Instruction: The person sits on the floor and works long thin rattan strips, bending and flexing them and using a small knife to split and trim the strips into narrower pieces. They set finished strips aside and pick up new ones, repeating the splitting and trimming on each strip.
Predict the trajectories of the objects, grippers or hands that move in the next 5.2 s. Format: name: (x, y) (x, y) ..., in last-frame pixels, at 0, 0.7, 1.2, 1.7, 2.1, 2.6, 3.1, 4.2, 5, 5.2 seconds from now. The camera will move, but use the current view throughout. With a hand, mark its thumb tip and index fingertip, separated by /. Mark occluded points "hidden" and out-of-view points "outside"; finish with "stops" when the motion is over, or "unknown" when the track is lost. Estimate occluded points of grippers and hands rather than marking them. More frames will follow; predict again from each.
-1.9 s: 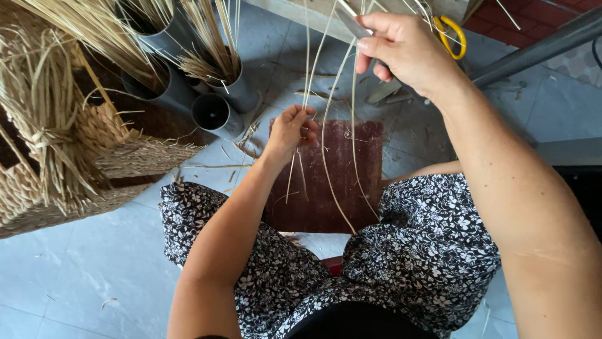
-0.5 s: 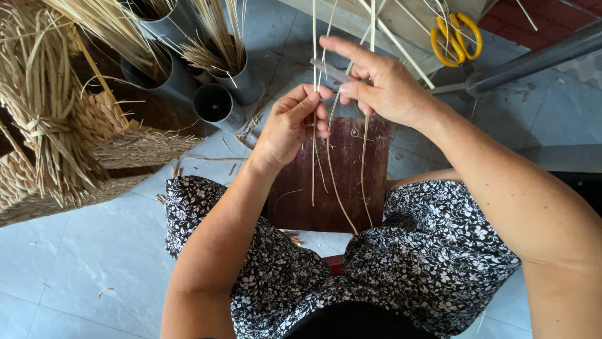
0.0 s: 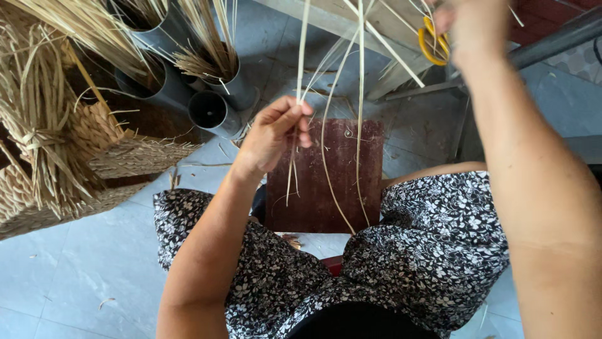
small black-handled knife: (369, 74) (410, 68) (377, 118) (368, 106) (392, 56) (383, 50) hidden (326, 270) (347, 311) (339, 304)
pair of thin rattan strips: (301, 85) (295, 75) (309, 91) (315, 92) (314, 90) (291, 88) stops
long wider rattan strip: (361, 99) (361, 99) (355, 86) (351, 81) (367, 91) (338, 107) (301, 111) outside outside outside
left hand: (298, 106)/(308, 112) (296, 108)/(302, 100) (317, 131)/(317, 124) (320, 130)/(313, 119) (319, 117)/(309, 104) (330, 134)/(341, 127) (218, 262)/(227, 245) (282, 282)/(283, 269) (281, 298)/(275, 297) (272, 298)/(267, 300)

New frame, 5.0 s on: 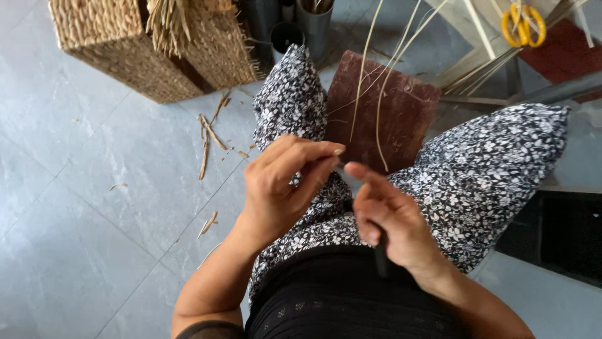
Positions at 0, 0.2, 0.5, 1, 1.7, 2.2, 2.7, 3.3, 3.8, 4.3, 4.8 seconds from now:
small black-handled knife: (369, 218) (356, 223) (379, 201) (367, 204) (366, 201) (367, 202) (379, 195) (369, 196) (374, 192) (365, 193) (365, 195)
long wider rattan strip: (337, 152) (331, 146) (347, 155) (349, 158) (351, 154) (354, 161) (357, 162) (358, 159) (356, 157) stops
left hand: (332, 159)/(333, 148) (326, 153)/(330, 140) (340, 160)/(343, 149) (344, 163)/(347, 154) (345, 163)/(348, 150) (348, 165)/(352, 155) (350, 173)/(354, 157) (353, 170)/(357, 152) (350, 170)/(355, 154) (351, 168)/(353, 151) (346, 168)/(351, 157)
right hand: (371, 202)/(351, 173) (353, 207)/(328, 192) (387, 193)/(360, 158) (380, 192)/(358, 154) (378, 190)/(360, 153) (381, 189)/(362, 159) (392, 181)/(373, 150) (383, 184)/(364, 155) (387, 176)/(365, 150) (376, 176)/(356, 153) (375, 177)/(355, 154)

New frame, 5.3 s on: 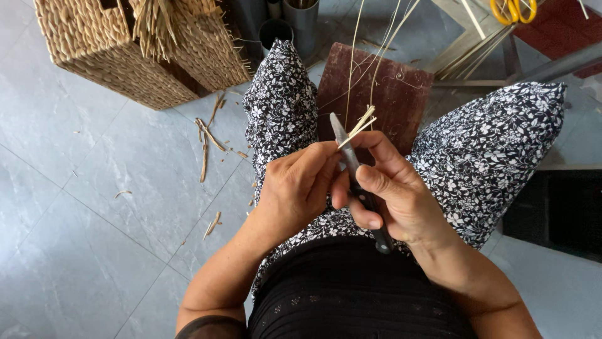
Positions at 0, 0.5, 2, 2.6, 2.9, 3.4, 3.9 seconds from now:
small black-handled knife: (358, 184) (363, 179) (357, 181) (363, 179) (360, 181) (355, 181) (355, 172)
left hand: (333, 159)/(337, 147) (332, 161)/(341, 147) (332, 158)/(336, 148) (332, 155)/(341, 144) (333, 156)/(339, 146) (333, 156)/(339, 145) (322, 145)/(329, 126)
right hand: (364, 164)/(345, 146) (371, 162)/(352, 139) (364, 163)/(343, 142) (372, 162)/(347, 134) (369, 165)/(340, 133) (363, 164)/(339, 142) (364, 169)/(341, 144)

